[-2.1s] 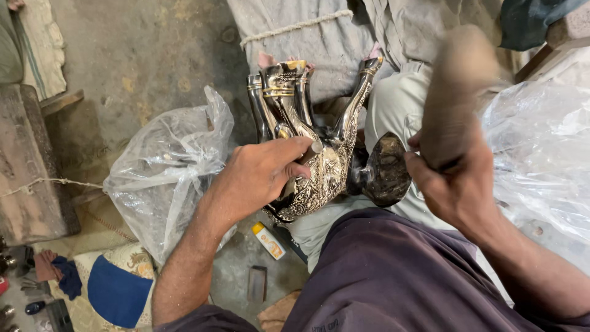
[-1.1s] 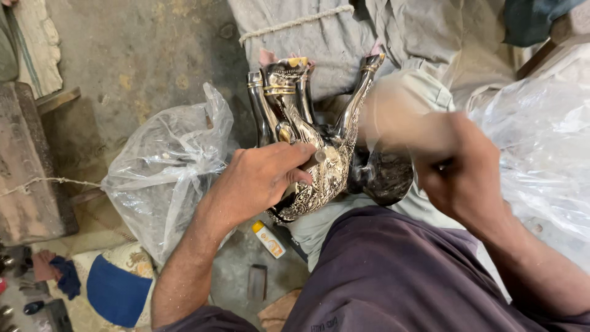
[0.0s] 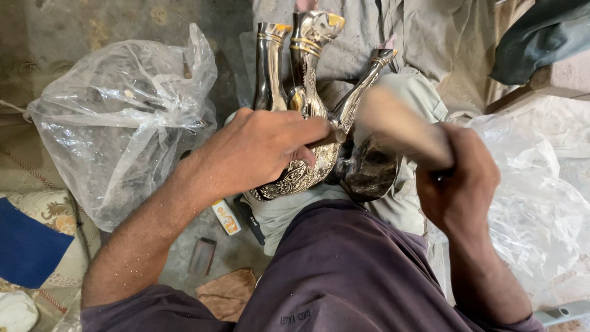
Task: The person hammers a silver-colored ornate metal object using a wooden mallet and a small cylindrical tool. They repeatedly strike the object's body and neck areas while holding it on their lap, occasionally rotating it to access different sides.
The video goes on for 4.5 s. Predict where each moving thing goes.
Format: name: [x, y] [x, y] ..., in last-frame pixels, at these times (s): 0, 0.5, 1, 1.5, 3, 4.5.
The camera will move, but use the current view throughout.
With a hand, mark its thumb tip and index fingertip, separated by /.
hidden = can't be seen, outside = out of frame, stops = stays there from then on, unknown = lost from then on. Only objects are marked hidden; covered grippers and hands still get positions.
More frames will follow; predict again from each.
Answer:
wooden mallet stick: [413, 134] [408, 139] [405, 140] [419, 150] [432, 157] [523, 120]
small cylindrical chisel: [330, 138] [328, 141] [326, 140] [327, 135] hidden [315, 143]
ornate silver animal figurine: [312, 148] [312, 149] [311, 153] [331, 152] [333, 156] [324, 152]
left hand: [316, 149]/[327, 125] [309, 142]/[327, 127] [317, 153]/[324, 126] [310, 149]/[326, 131] [315, 157]/[317, 133] [305, 155]/[318, 132]
right hand: [422, 153]/[437, 133] [422, 153]/[438, 130] [430, 152]/[440, 126] [437, 167]/[446, 136] [440, 160]/[453, 138] [433, 170]/[456, 132]

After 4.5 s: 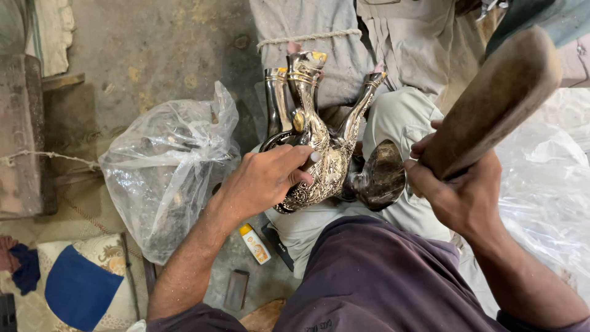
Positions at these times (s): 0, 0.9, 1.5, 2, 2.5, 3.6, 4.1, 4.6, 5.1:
wooden mallet stick: [479, 111] [407, 146] [416, 152] [407, 161] [461, 124] [443, 130] [455, 118] [346, 63] [223, 175]
small cylindrical chisel: [311, 160] [313, 164] [314, 167] [313, 173] [247, 163] hidden [247, 215] [259, 210] [276, 199]
left hand: [304, 172]/[311, 150] [307, 173]/[312, 157] [296, 173]/[312, 158] [299, 177]/[317, 159] [263, 166]/[258, 161] [271, 223]/[265, 226] [262, 208]/[257, 209] [272, 203]/[261, 202] [283, 189]/[278, 191]
right hand: [418, 167]/[428, 130] [424, 161]/[424, 132] [421, 161]/[426, 133] [420, 167]/[419, 138] [443, 156]/[459, 134] [423, 147]/[431, 140] [432, 138]/[440, 128] [364, 117]/[358, 78] [210, 158]/[188, 152]

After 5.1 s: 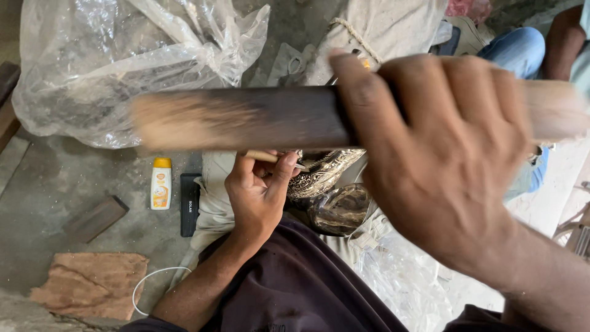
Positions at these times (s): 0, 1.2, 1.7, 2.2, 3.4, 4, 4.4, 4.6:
wooden mallet stick: [341, 115] [258, 160] [270, 152] [318, 115] [304, 130] [262, 153] [358, 122] [275, 138]
small cylindrical chisel: [270, 158] hidden hidden hidden hidden hidden [283, 157] hidden
left hand: [290, 158]/[277, 152] [304, 173]/[302, 176] [295, 169]/[289, 165] [292, 167]/[292, 165] [296, 167]/[292, 167] [295, 168]/[290, 166] [302, 169]/[295, 168] [297, 171]/[293, 171]
right hand: [350, 82]/[347, 47] [301, 127]/[294, 96] [311, 112]/[302, 101] [290, 92]/[277, 69] [307, 113]/[293, 96] [310, 106]/[290, 87] [343, 109]/[342, 88] [337, 109]/[319, 87]

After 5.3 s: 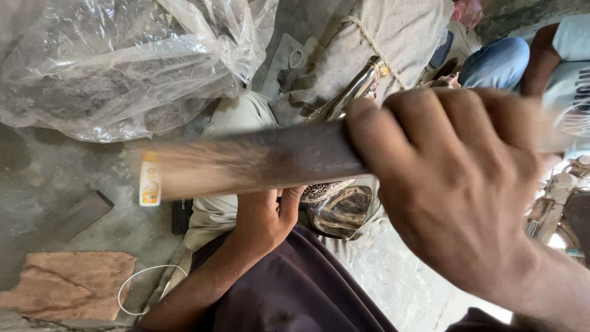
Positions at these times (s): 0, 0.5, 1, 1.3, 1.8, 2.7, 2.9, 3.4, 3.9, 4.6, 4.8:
wooden mallet stick: [332, 152] [376, 168] [402, 194] [432, 181] [456, 179] [403, 181] [417, 189] [430, 199] [398, 200] [454, 158] [395, 165]
small cylindrical chisel: hidden hidden hidden [278, 158] [381, 149] [359, 159] [356, 163] [360, 160] [364, 168] [264, 171] [260, 179]
ornate silver animal figurine: [330, 192] [330, 192] [330, 192] [330, 192] [435, 181] [411, 184] [413, 173] [399, 170] [396, 166] [371, 171] [371, 171]
left hand: [304, 183]/[300, 175] [299, 191]/[299, 174] [303, 193]/[300, 174] [311, 174]/[295, 151] [369, 169]/[385, 135] [349, 168]/[368, 150] [341, 165]/[362, 152] [337, 164]/[358, 151] [339, 165]/[362, 161] [294, 167]/[276, 159] [285, 166]/[270, 162]
right hand: [374, 125]/[367, 113] [379, 146]/[379, 132] [399, 177]/[408, 160] [424, 188]/[450, 184] [409, 215]/[422, 206] [403, 208]/[433, 198] [402, 210]/[421, 207] [381, 217]/[401, 210] [368, 214]/[386, 208] [397, 198]/[434, 181] [424, 181]/[446, 152]

